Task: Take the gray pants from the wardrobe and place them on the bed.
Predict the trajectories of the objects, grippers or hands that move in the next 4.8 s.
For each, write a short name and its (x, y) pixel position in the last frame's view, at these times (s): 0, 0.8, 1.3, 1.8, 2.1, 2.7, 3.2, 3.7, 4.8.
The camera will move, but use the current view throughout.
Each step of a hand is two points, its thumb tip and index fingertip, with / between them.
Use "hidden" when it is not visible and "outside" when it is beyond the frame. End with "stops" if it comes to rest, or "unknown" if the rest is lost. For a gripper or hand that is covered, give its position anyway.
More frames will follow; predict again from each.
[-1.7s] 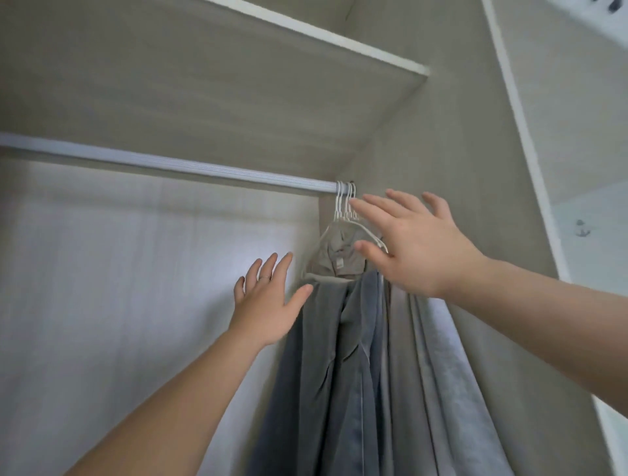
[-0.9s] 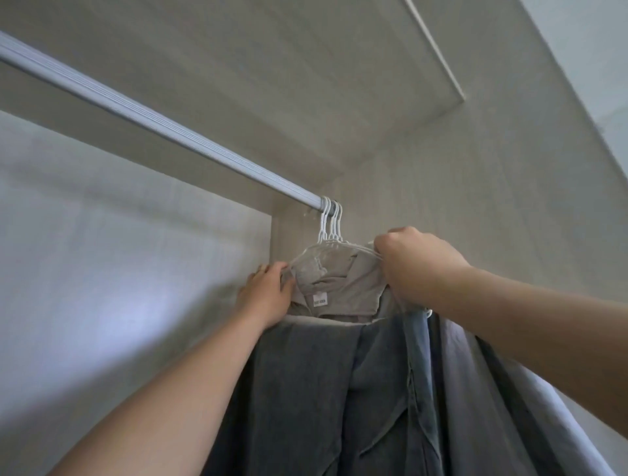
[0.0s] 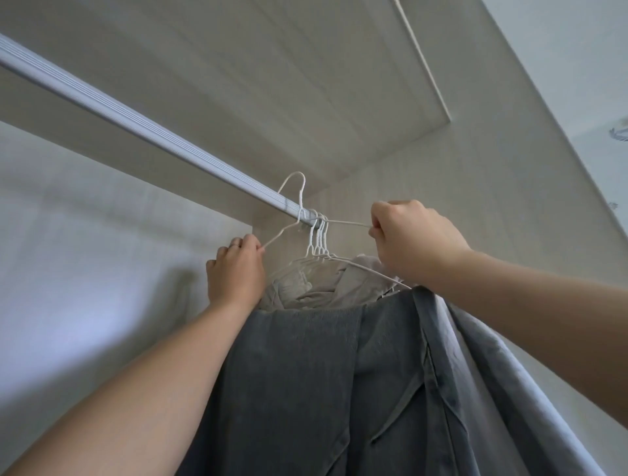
gray pants on a hanger: (324, 388) outside hidden hidden hidden hidden hidden hidden hidden
left hand: (256, 246)/(253, 253) (477, 268)/(455, 286) unknown
right hand: (377, 224)/(385, 229) outside unknown

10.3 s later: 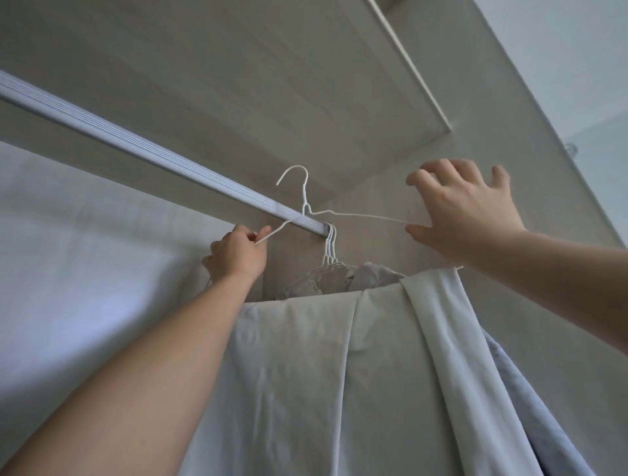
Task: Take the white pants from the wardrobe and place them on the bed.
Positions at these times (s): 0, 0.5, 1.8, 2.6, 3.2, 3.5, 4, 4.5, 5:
white pants on a hanger: (348, 383) (463, 427) hidden hidden hidden hidden hidden hidden hidden
left hand: (265, 225)/(255, 243) (341, 233)/(321, 256) unknown
right hand: (405, 232)/(411, 182) (589, 251)/(594, 185) unknown

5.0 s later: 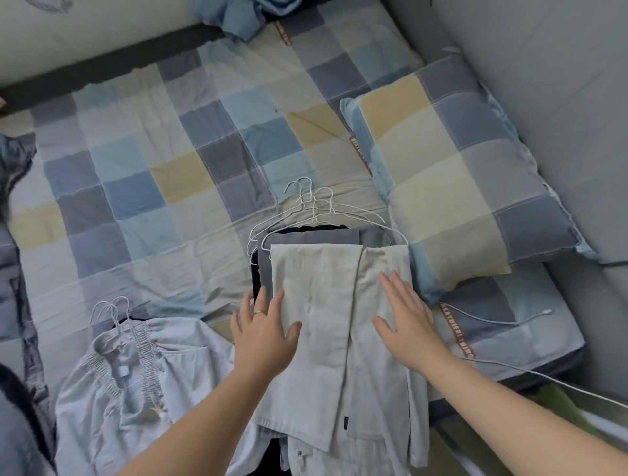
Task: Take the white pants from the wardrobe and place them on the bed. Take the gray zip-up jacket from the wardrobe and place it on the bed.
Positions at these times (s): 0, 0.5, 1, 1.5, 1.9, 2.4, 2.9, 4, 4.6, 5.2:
left hand: (295, 318)/(278, 287) (263, 436)/(246, 350) unknown
right hand: (374, 313)/(383, 271) (344, 445)/(386, 376) unknown

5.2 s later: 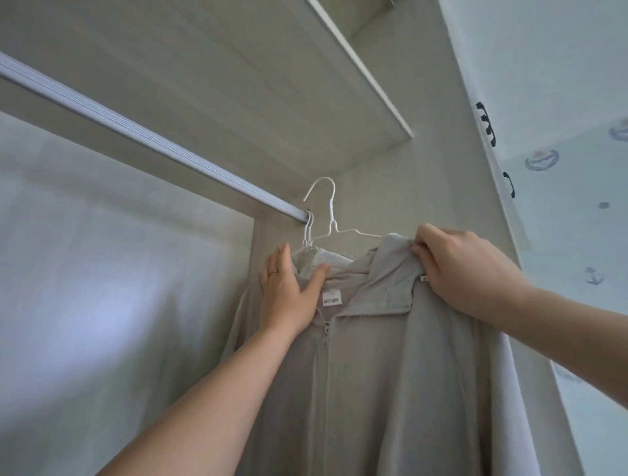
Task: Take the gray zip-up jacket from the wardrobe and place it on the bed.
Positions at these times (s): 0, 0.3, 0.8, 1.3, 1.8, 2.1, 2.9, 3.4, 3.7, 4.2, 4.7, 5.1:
gray zip-up jacket on a hanger: (368, 378) (482, 405) outside hidden hidden hidden hidden hidden hidden hidden hidden hidden
left hand: (322, 264)/(284, 244) (381, 264)/(381, 259) outside unknown
right hand: (413, 245)/(425, 252) (579, 240)/(595, 249) outside unknown

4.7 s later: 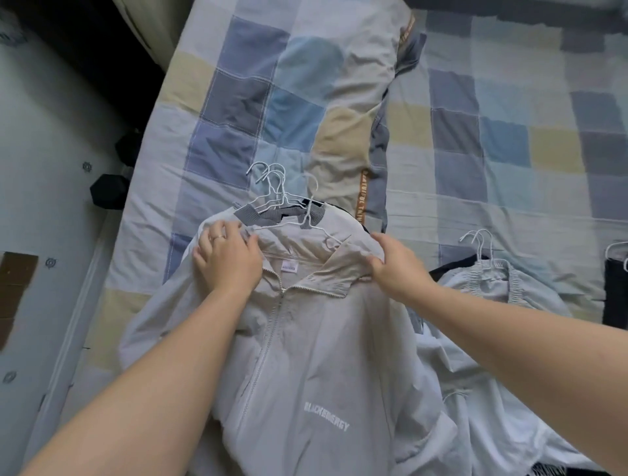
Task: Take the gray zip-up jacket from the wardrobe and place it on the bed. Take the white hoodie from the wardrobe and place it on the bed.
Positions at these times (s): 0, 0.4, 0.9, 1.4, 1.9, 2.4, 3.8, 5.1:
gray zip-up jacket on a hanger: (289, 368) (314, 412) (314, 412) hidden hidden hidden hidden hidden
left hand: (250, 235)/(239, 229) (351, 311)/(321, 266) outside unknown
right hand: (370, 252)/(372, 232) (436, 307)/(451, 255) outside unknown

